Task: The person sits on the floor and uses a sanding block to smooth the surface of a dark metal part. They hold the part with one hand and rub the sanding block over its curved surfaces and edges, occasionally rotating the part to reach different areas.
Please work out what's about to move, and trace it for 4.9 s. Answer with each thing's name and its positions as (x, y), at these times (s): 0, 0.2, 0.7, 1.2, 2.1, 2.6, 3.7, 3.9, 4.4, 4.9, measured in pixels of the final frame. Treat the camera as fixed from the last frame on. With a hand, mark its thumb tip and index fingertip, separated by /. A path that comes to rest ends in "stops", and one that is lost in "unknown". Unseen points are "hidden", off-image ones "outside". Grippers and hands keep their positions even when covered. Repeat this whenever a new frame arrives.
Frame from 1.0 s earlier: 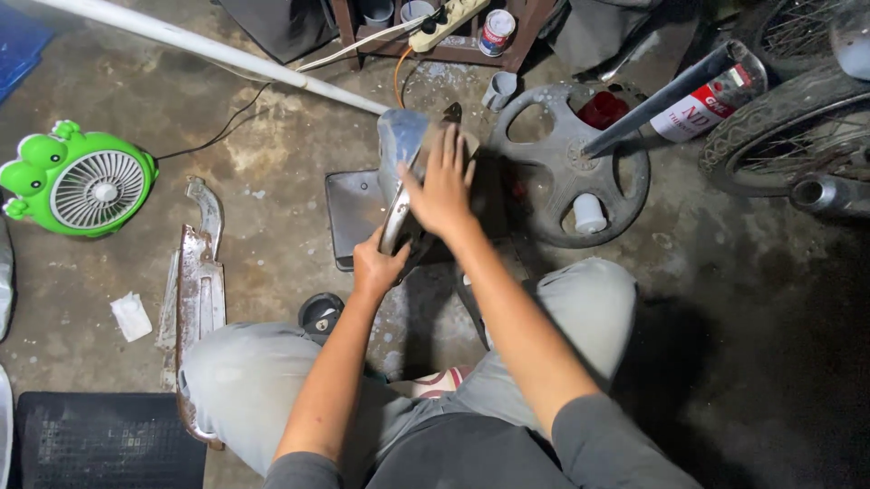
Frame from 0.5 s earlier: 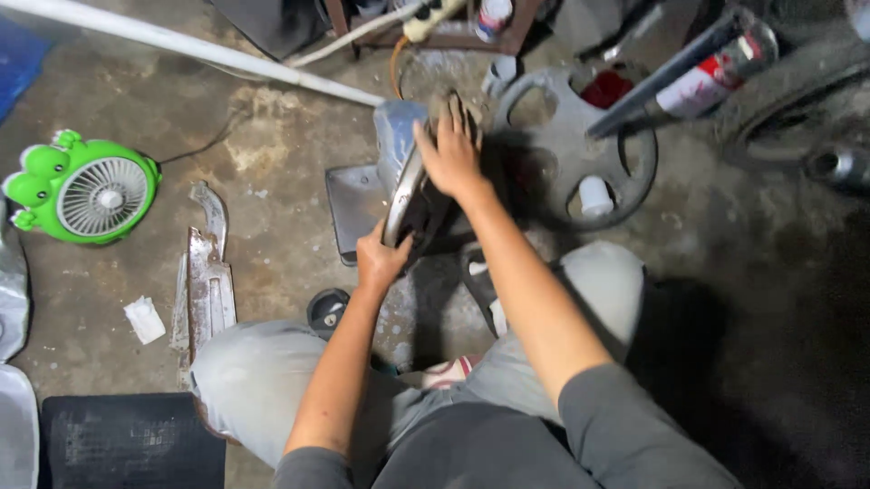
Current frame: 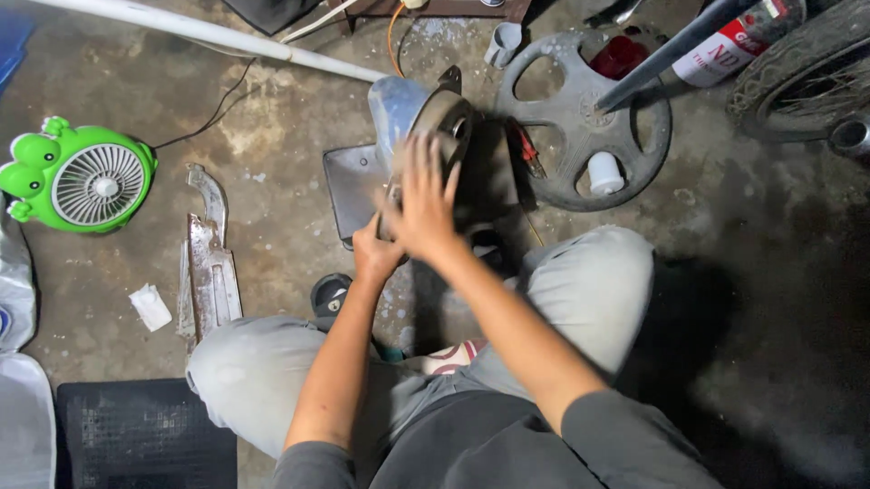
metal fuel tank: (412, 136) (408, 157) (413, 152) (395, 153) (412, 156) (410, 169) (416, 174) (407, 174) (397, 192) (375, 219)
brown sanding block: (427, 149) (456, 98) (441, 152) (423, 128) (455, 111) hidden hidden (491, 139) (484, 186) (441, 207)
left hand: (412, 232)/(385, 213) (409, 223)/(394, 208) (407, 231)/(391, 221) (400, 220)/(385, 231) (405, 219)/(388, 215) (388, 224)/(371, 230) (381, 227)/(357, 224) (365, 206)/(331, 198) (358, 200)/(316, 190) (362, 207)/(335, 204)
right hand: (375, 195)/(409, 140) (414, 115)/(447, 79) (391, 191)/(429, 142) (396, 191)/(398, 137) (448, 151)/(423, 126) (480, 145)/(466, 110) (480, 122)/(453, 103) (478, 121)/(468, 112) (464, 153)/(460, 148) (425, 175)/(431, 168)

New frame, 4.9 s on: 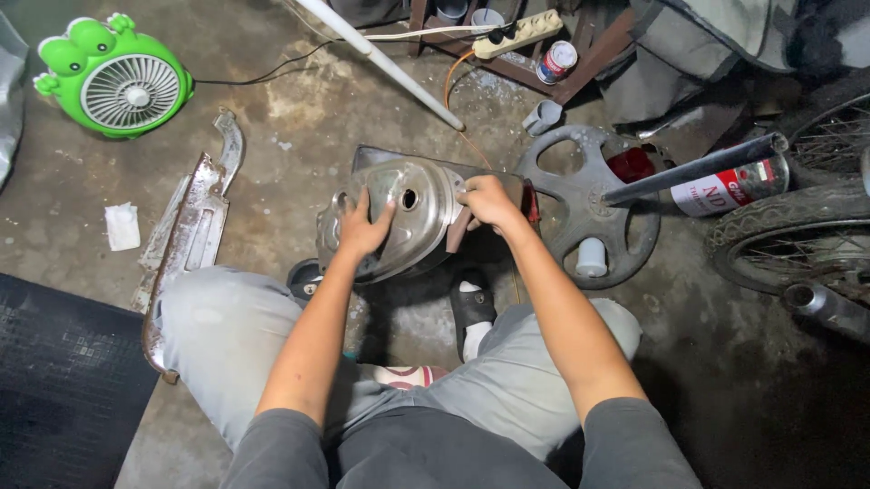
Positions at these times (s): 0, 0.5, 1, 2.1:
metal fuel tank: (397, 217) (373, 215) (365, 219) (352, 202)
brown sanding block: (458, 230) (422, 232) (384, 237) (399, 202)
left hand: (393, 201)/(365, 191) (419, 233)/(359, 197) (379, 235)/(337, 199) (384, 213)/(353, 153)
right hand: (456, 195)/(462, 192) (414, 192)/(419, 190) (374, 192)/(380, 194) (399, 166)/(402, 166)

